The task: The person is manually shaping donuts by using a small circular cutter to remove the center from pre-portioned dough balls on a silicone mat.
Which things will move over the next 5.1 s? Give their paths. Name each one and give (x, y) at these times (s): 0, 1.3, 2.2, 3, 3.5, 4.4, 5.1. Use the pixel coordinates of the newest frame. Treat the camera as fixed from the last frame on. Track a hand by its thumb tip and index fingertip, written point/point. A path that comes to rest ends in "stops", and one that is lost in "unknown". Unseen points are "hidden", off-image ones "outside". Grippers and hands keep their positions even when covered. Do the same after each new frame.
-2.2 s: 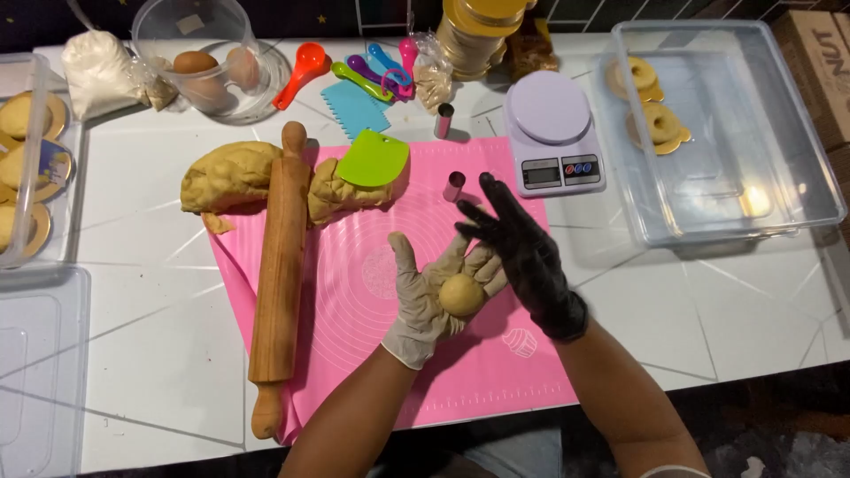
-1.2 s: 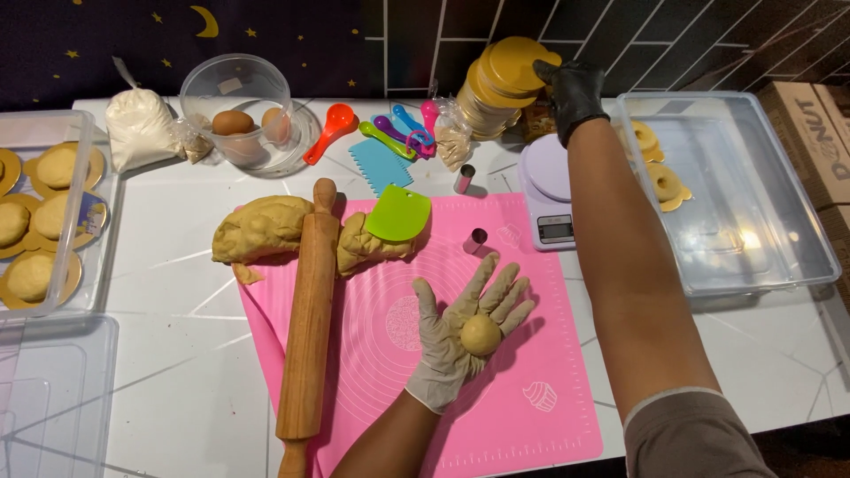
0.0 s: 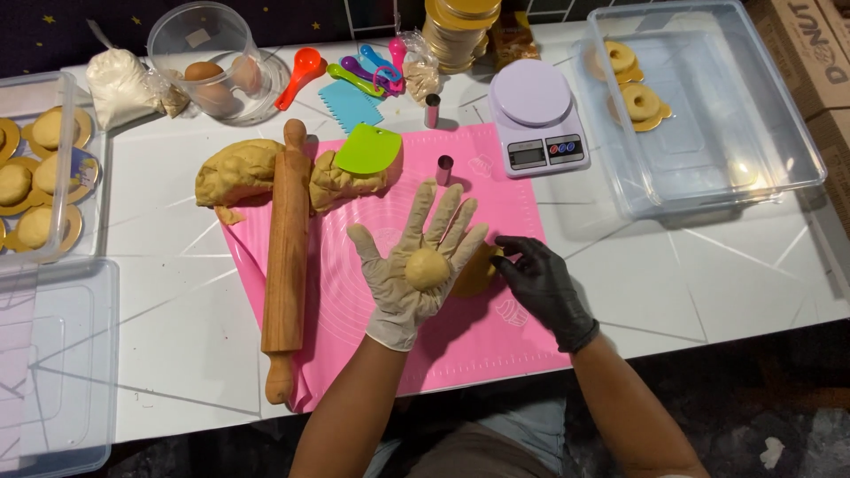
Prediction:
small dough ball: (426, 268) (469, 268) (463, 265) (462, 267) (467, 265) (460, 269) (464, 263)
left hand: (351, 224)/(430, 182) (396, 222)/(406, 203) (436, 247)/(429, 224) stops
right hand: (495, 261)/(495, 240) (461, 284)/(464, 255) (464, 292)/(461, 243) (461, 291)/(439, 260) (465, 291)/(469, 234) (465, 289)/(439, 256) (450, 317)/(466, 245)

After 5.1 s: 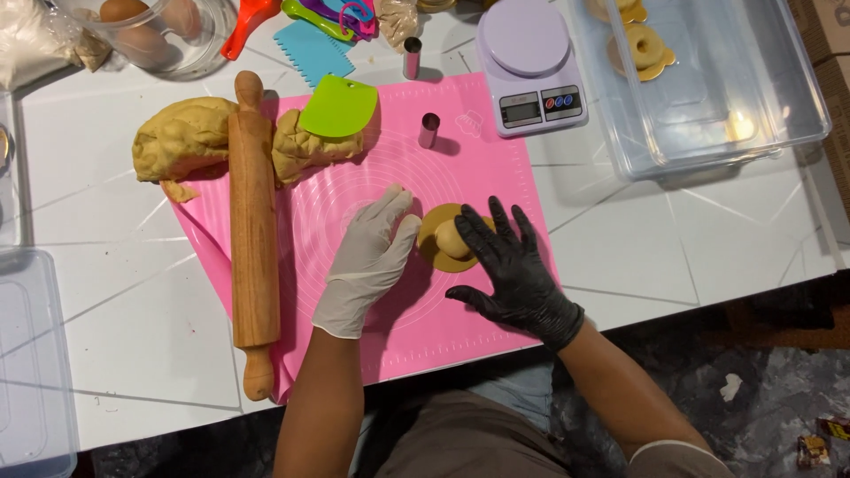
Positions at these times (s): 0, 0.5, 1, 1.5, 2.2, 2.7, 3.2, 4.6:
right hand: (439, 297)/(455, 218) (438, 294)/(456, 223) (435, 299)/(446, 226) (456, 292)/(481, 218) (460, 282)/(470, 216) (453, 281)/(443, 231) (451, 286)/(450, 226) (439, 291)/(442, 228)

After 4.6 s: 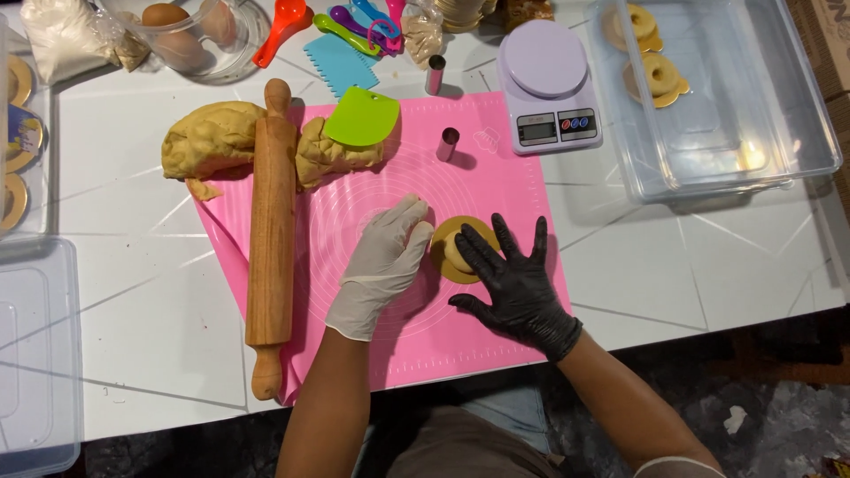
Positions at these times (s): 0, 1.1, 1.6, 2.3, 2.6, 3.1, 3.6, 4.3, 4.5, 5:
right hand: (450, 301)/(457, 239) (463, 278)/(453, 237) (471, 275)/(461, 233) (444, 294)/(451, 239) (447, 284)/(453, 232) (436, 292)/(440, 236) (436, 307)/(443, 246) (450, 289)/(452, 239) (435, 303)/(443, 244) (439, 298)/(446, 251)

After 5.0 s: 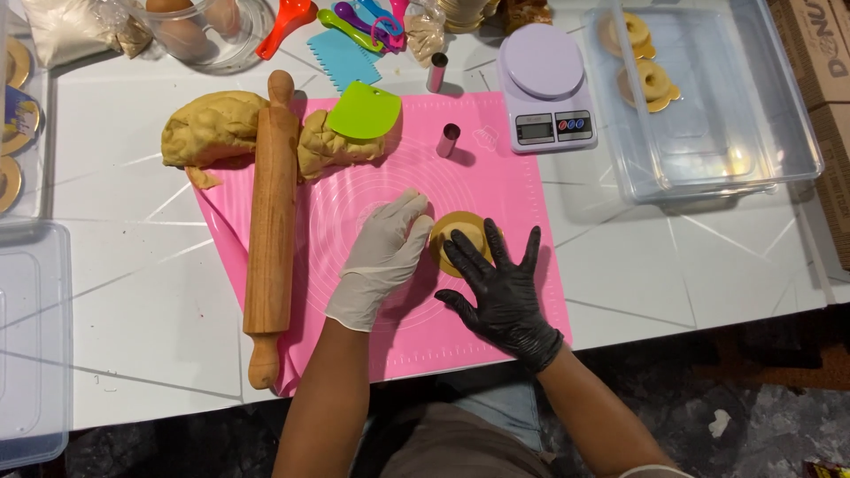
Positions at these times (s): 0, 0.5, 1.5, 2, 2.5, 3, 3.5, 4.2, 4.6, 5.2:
right hand: (437, 292)/(445, 245) (440, 296)/(448, 244) (450, 286)/(458, 232) (441, 283)/(450, 231) (441, 282)/(447, 233) (435, 284)/(445, 234) (440, 290)/(445, 242) (442, 299)/(453, 241) (429, 288)/(440, 237) (442, 274)/(451, 226)

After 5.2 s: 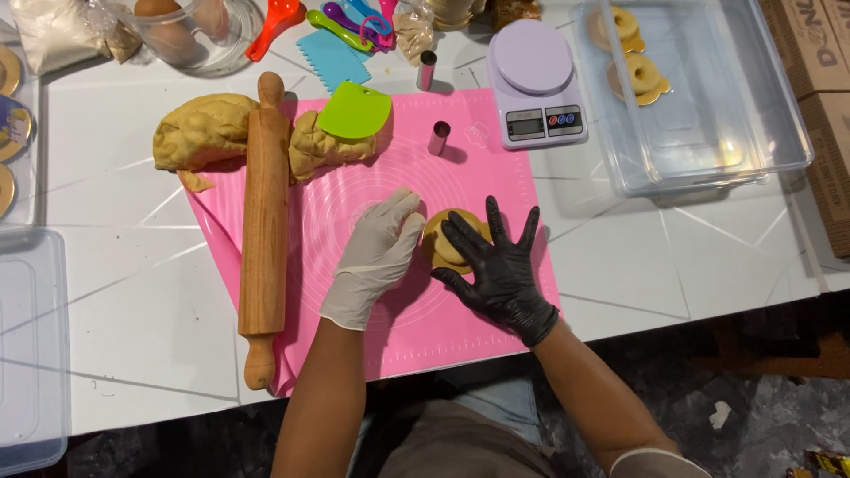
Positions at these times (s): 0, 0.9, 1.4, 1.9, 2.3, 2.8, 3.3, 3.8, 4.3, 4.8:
left hand: (423, 221)/(423, 202) (425, 222)/(422, 202) (425, 223)/(422, 202) (436, 254)/(434, 216) (435, 259)/(432, 218) stops
right hand: (436, 271)/(444, 223) (450, 283)/(458, 224) (469, 262)/(468, 215) (485, 234)/(454, 208) (492, 246)/(463, 215) (495, 248)/(472, 212) (491, 248)/(469, 207) (479, 255)/(463, 219) (492, 256)/(477, 220) (466, 272)/(462, 226)

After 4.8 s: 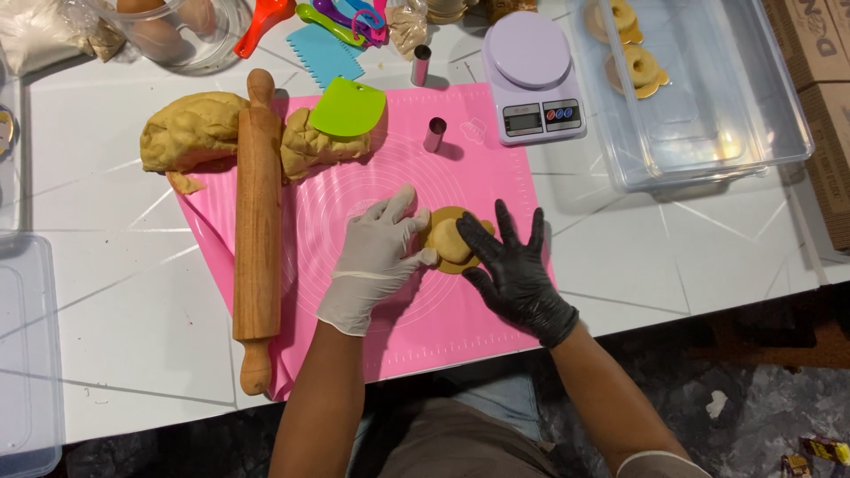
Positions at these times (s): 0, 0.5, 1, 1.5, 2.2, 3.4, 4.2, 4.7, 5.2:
right hand: (464, 271)/(459, 224) (479, 250)/(471, 204) (450, 266)/(444, 225) (440, 270)/(437, 223) (437, 281)/(430, 237) (431, 293)/(438, 238) (440, 281)/(438, 229) (439, 270)/(438, 225) (441, 270)/(434, 225)

